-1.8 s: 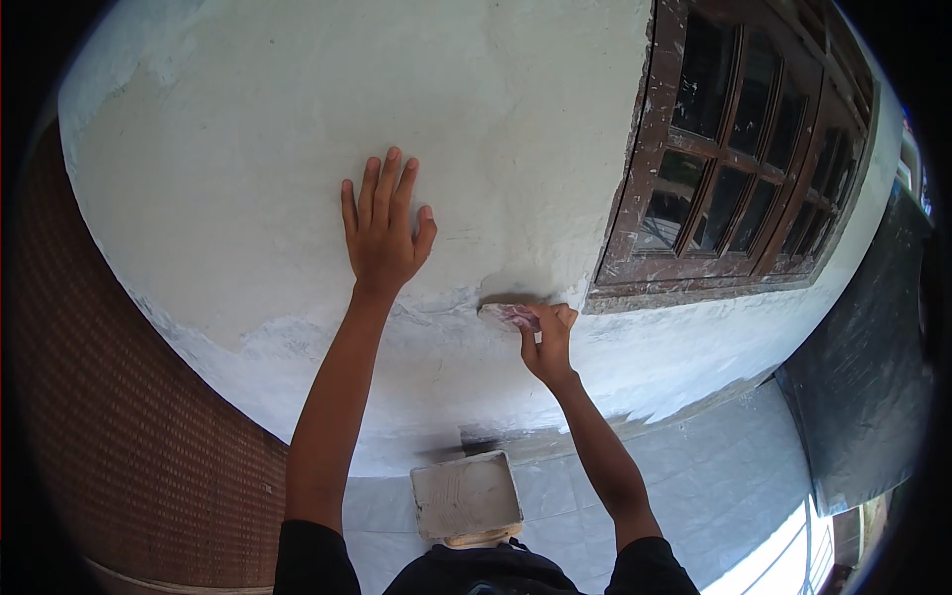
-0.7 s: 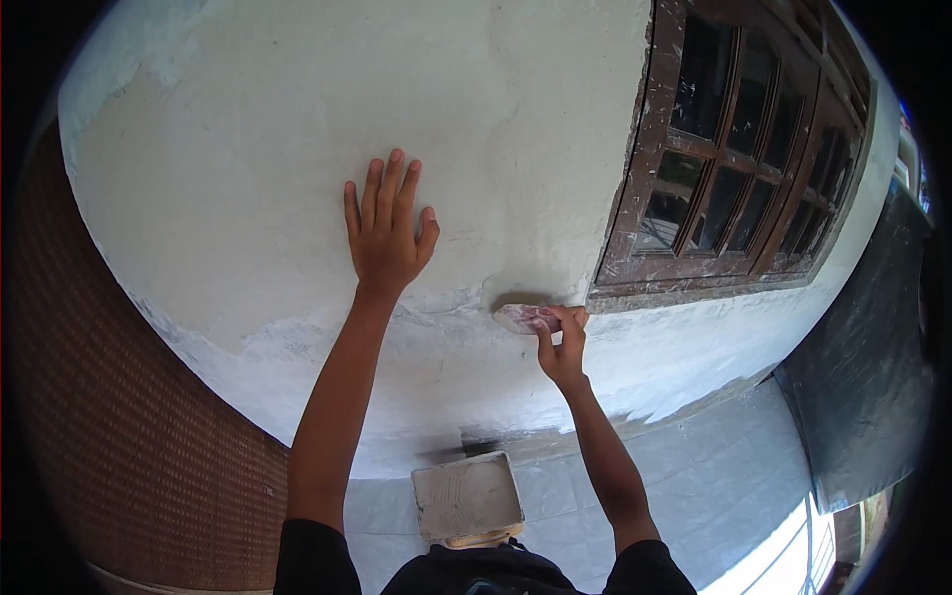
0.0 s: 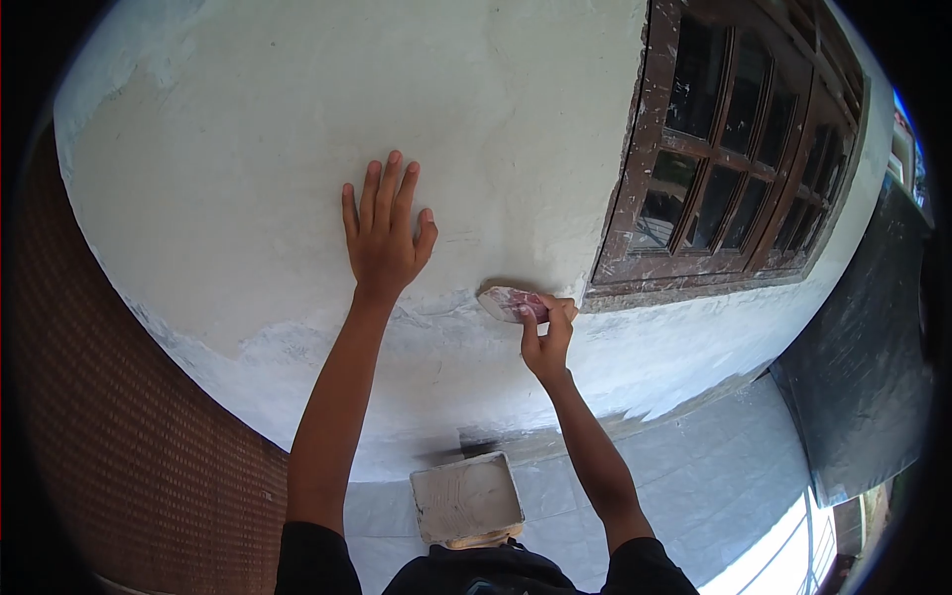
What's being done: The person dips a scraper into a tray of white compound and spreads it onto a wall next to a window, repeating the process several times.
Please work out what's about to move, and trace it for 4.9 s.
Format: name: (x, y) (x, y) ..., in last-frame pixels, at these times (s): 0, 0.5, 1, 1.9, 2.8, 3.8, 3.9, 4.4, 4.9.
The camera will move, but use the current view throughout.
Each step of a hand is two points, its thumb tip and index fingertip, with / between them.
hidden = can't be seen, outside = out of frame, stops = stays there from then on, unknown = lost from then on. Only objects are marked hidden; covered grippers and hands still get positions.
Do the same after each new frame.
red plaster-covered scraper: (515, 305) (580, 285) (608, 288) (623, 283) (620, 281) (624, 284) (571, 300) (501, 329) (543, 311)
right hand: (538, 305)/(550, 292) (581, 293)/(589, 285) (617, 296)/(625, 286) (632, 288)/(637, 280) (627, 286)/(634, 279) (628, 294)/(635, 287) (587, 302)/(596, 291) (523, 329)/(530, 314) (555, 314)/(564, 304)

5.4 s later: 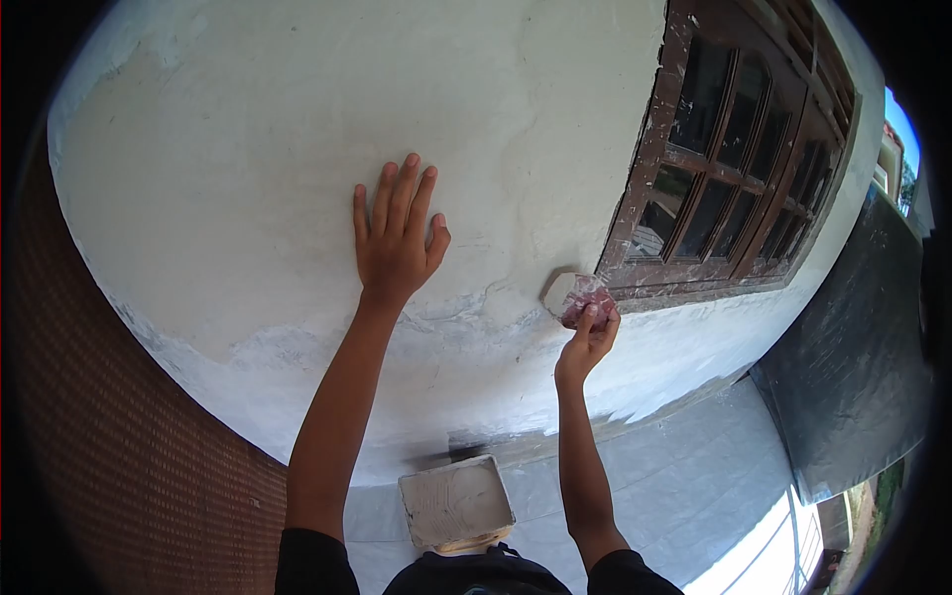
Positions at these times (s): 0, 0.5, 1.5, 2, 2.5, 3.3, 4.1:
red plaster-covered scraper: (579, 299) (534, 306) (518, 307) (553, 300) (544, 301) (618, 283) (515, 321)
right hand: (590, 307)/(597, 299) (545, 312)/(555, 301) (542, 311)/(552, 302) (563, 307)/(569, 301) (547, 310)/(560, 303) (624, 291)/(630, 284) (535, 320)/(543, 307)

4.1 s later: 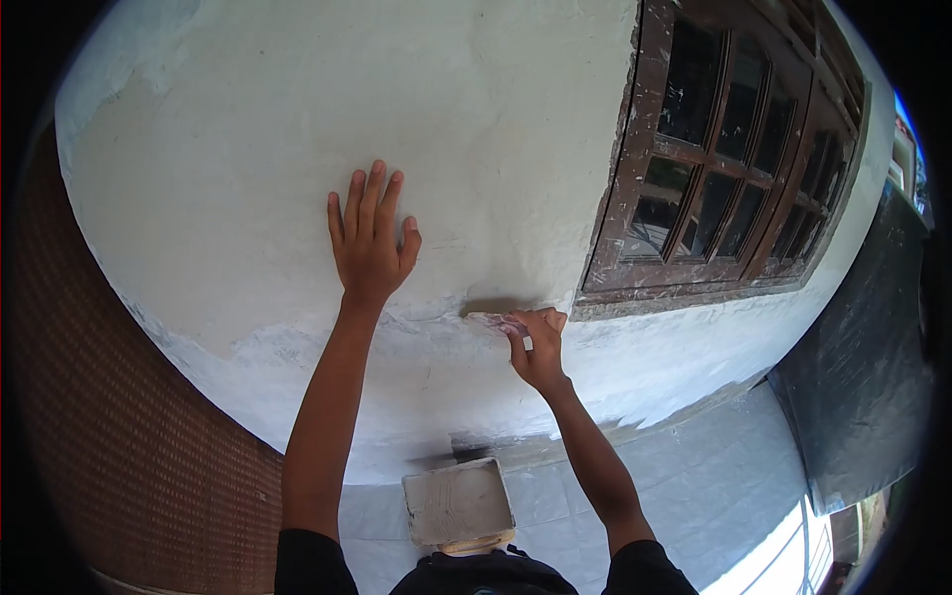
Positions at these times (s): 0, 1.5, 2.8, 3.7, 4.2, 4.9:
red plaster-covered scraper: (498, 323) (615, 304) (473, 503) (432, 527) (430, 528) (429, 516)
left hand: (403, 218)/(397, 176) (409, 281)/(401, 236) (388, 517)/(381, 506) (406, 544)/(402, 535) stops
right hand: (520, 323)/(527, 309) (626, 310)/(629, 303) (481, 499)/(482, 494) (437, 525)/(441, 519) (434, 525)/(437, 520) (434, 513)/(437, 509)

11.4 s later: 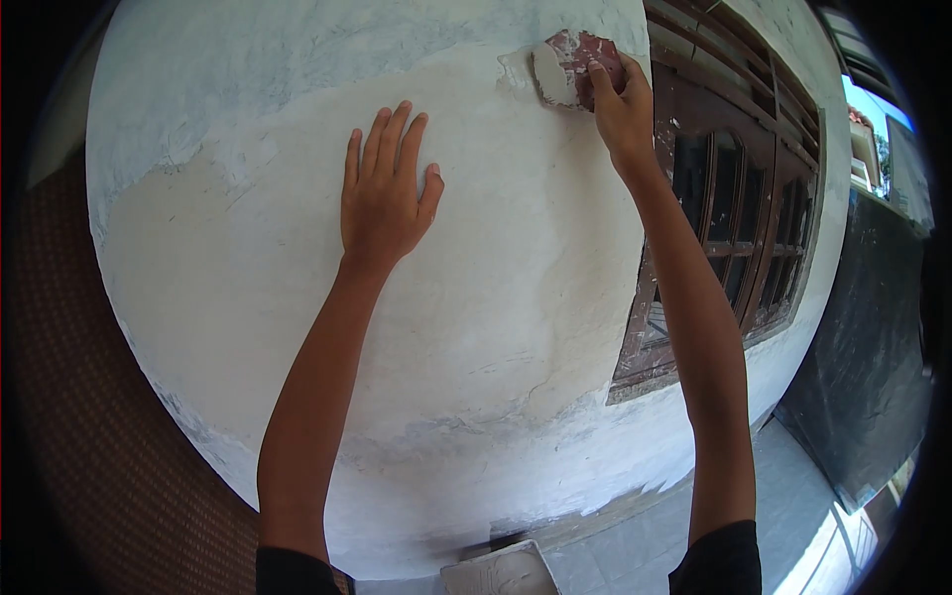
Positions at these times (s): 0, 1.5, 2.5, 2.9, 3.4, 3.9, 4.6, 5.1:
red plaster-covered scraper: (576, 70) (583, 84) (592, 53) (594, 51) (595, 69) (580, 74) (620, 83) (622, 88)
right hand: (592, 67)/(603, 55) (600, 82)/(611, 71) (610, 50)/(620, 47) (601, 48)/(610, 46) (609, 63)/(618, 61) (608, 67)/(618, 57) (630, 80)/(638, 75) (633, 86)/(645, 78)

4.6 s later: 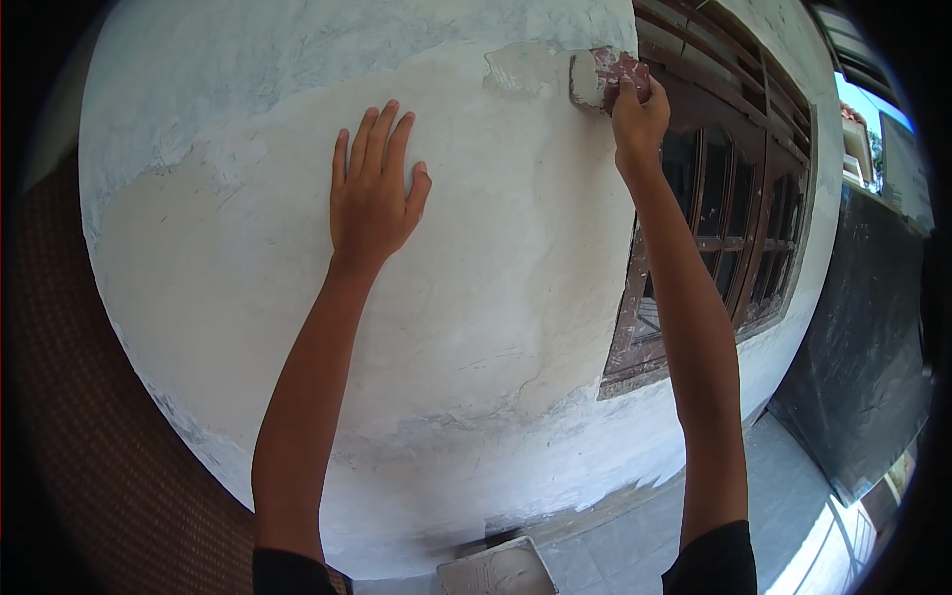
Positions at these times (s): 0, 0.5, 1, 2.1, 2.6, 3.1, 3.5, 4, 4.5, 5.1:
red plaster-covered scraper: (607, 79) (609, 84) (603, 89) (579, 83) (599, 76) (593, 78) (558, 78) (584, 57) (563, 71) (573, 86)
right hand: (617, 76)/(626, 72) (620, 82)/(633, 74) (615, 89)/(627, 77) (609, 76)/(614, 66) (620, 77)/(629, 70) (592, 75)/(601, 64) (584, 74)/(592, 62) (599, 54)/(607, 50) (586, 62)/(594, 53) (597, 78)/(605, 67)

